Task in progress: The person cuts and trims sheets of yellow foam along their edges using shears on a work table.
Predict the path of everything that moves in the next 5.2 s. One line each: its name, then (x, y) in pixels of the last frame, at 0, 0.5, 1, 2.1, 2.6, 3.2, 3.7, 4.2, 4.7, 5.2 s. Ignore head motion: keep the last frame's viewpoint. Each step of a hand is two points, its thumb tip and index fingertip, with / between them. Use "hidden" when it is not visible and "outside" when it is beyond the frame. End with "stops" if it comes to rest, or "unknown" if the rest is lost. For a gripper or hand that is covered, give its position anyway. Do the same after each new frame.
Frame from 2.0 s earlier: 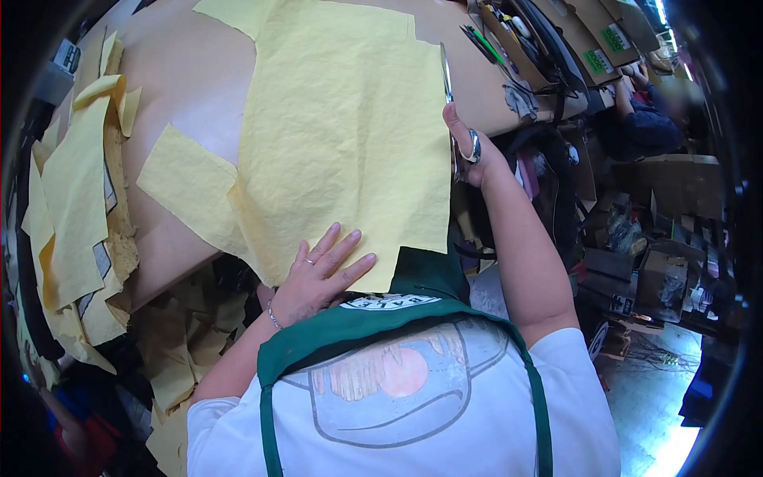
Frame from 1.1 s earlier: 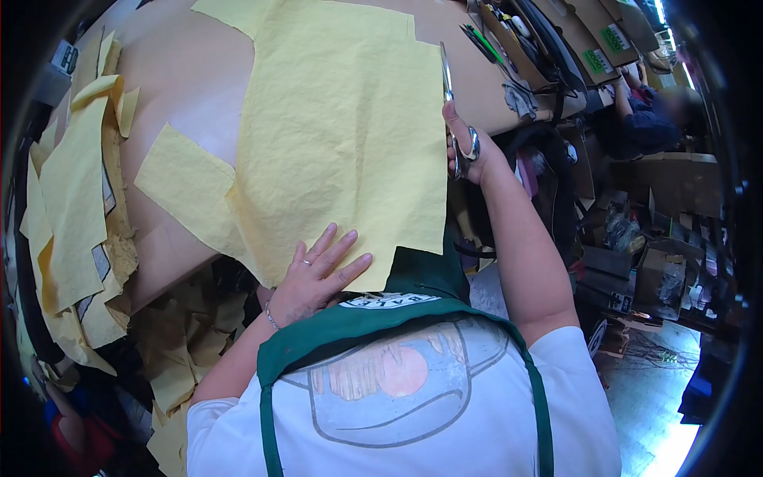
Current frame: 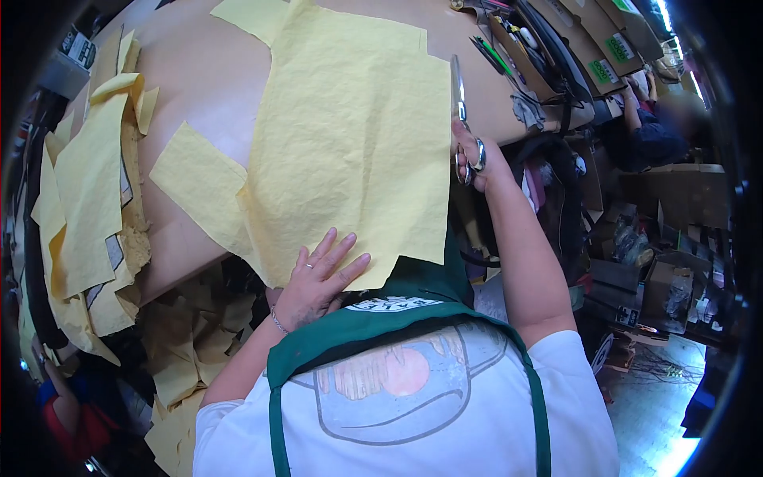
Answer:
U-shaped yellow foam sheet: (347, 150) (337, 137) (322, 157) (322, 150) (320, 111) (287, 129) (313, 128) (324, 130) (329, 136) hidden
large metal shears: (463, 118) (492, 85) (402, 83) (467, 117) (485, 111) (506, 175) (488, 200) (485, 225) (474, 205) (475, 201)
left hand: (336, 294)/(369, 260) (287, 291)/(311, 263) (199, 282)/(181, 265) (157, 74)/(157, 75) (205, 69)/(181, 61) (176, 168)/(156, 155) (412, 225)/(428, 166) (387, 186)/(415, 157) (393, 198)/(419, 167) unknown
right hand: (454, 117)/(457, 149) (473, 97)/(495, 108) (422, 108)/(434, 83) (471, 145)/(484, 122) (474, 141)/(489, 139) (492, 210)/(499, 216) (488, 235)/(478, 244) (494, 260)/(483, 269) (487, 245)/(474, 256) (487, 240)/(476, 250)

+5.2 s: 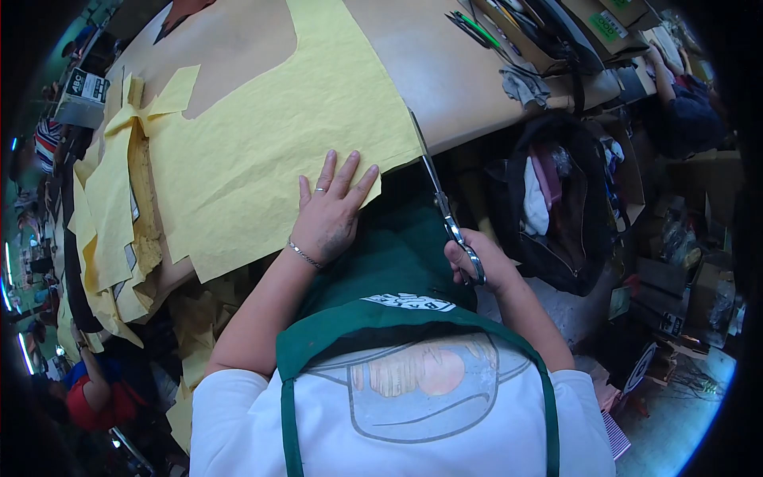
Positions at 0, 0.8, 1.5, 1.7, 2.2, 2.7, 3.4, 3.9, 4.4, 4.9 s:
large metal shears: (441, 200) (445, 209) (440, 194) (440, 195) (442, 202) (442, 201) (438, 186) (440, 192) (437, 178) (440, 180)
right hand: (446, 247)/(452, 256) (438, 250)/(457, 266) (448, 231)/(452, 252) (447, 234)/(453, 254) (443, 239)/(454, 257) (441, 238)/(454, 258) (438, 222)/(449, 245) (432, 228)/(449, 251) (438, 204)/(448, 233) (439, 209)/(446, 236)

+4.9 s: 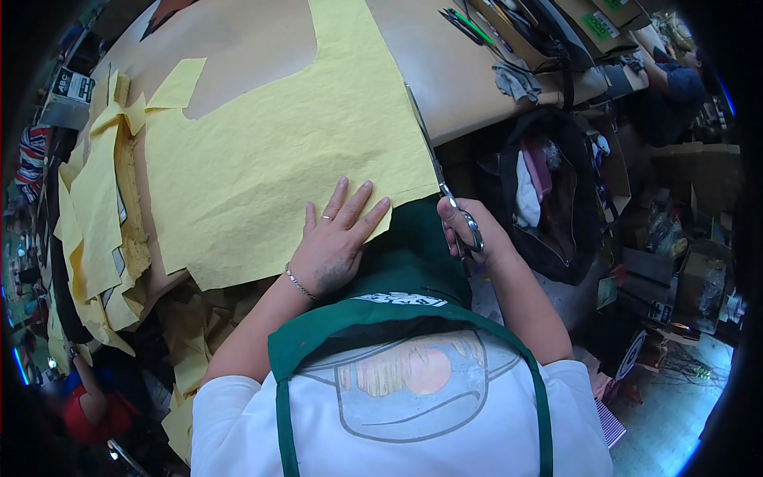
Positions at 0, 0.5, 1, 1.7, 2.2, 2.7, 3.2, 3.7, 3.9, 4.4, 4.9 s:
U-shaped yellow foam sheet: (281, 164) (281, 166) (281, 170) (281, 172) (283, 173) (282, 174) stops
large metal shears: (439, 174) (440, 179) (435, 165) (436, 170) (431, 154) (429, 151) (429, 146) (422, 132) (425, 135) (418, 118) (419, 116)
right hand: (441, 202)/(444, 230) (434, 208)/(448, 235) (438, 189)/(446, 222) (431, 197)/(444, 225) (431, 174)/(434, 211) (423, 173)/(432, 208) (425, 168)/(432, 204) (419, 149)/(433, 192) (417, 156)/(432, 193) (415, 131)/(426, 177) (412, 128)/(426, 172)

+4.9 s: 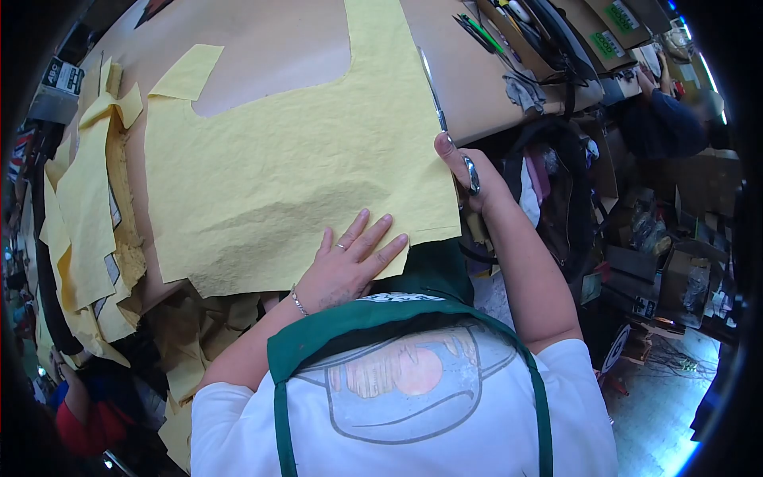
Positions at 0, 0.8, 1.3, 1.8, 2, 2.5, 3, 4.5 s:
U-shaped yellow foam sheet: (300, 181) (299, 184) (299, 187) (299, 190) (297, 190) (298, 191) stops
large metal shears: (442, 123) (440, 107) (443, 114) (441, 103) (438, 97) (442, 104) (438, 86) (439, 78)
right hand: (439, 135)/(443, 177) (440, 116)/(434, 159) (437, 127)/(442, 165) (440, 111)/(449, 154) (438, 104)/(447, 148) (432, 113)/(441, 151) (436, 92)/(444, 137) (434, 83)/(448, 125)

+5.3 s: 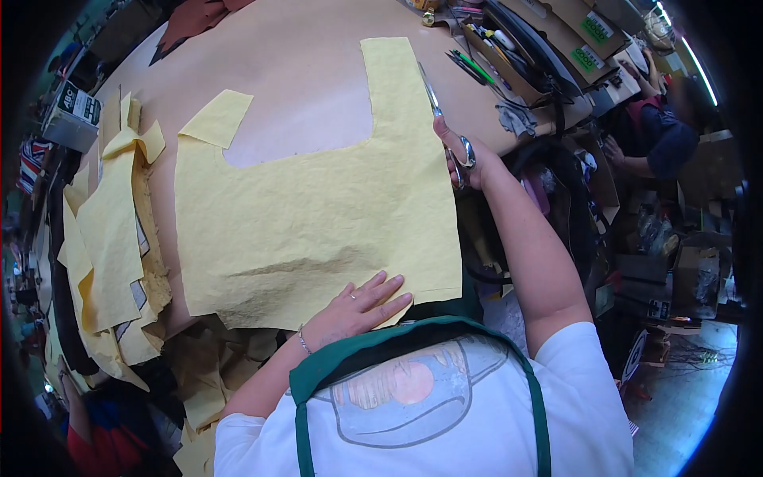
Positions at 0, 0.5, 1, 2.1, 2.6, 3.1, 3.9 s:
large metal shears: (439, 114) (440, 119) (437, 110) (433, 96) (433, 94) (431, 93) (480, 83)
right hand: (437, 120)/(450, 158) (432, 124)/(448, 160) (432, 113)/(447, 151) (428, 101)/(442, 138) (427, 98)/(442, 135) (421, 96)/(440, 130) (475, 94)/(477, 125)

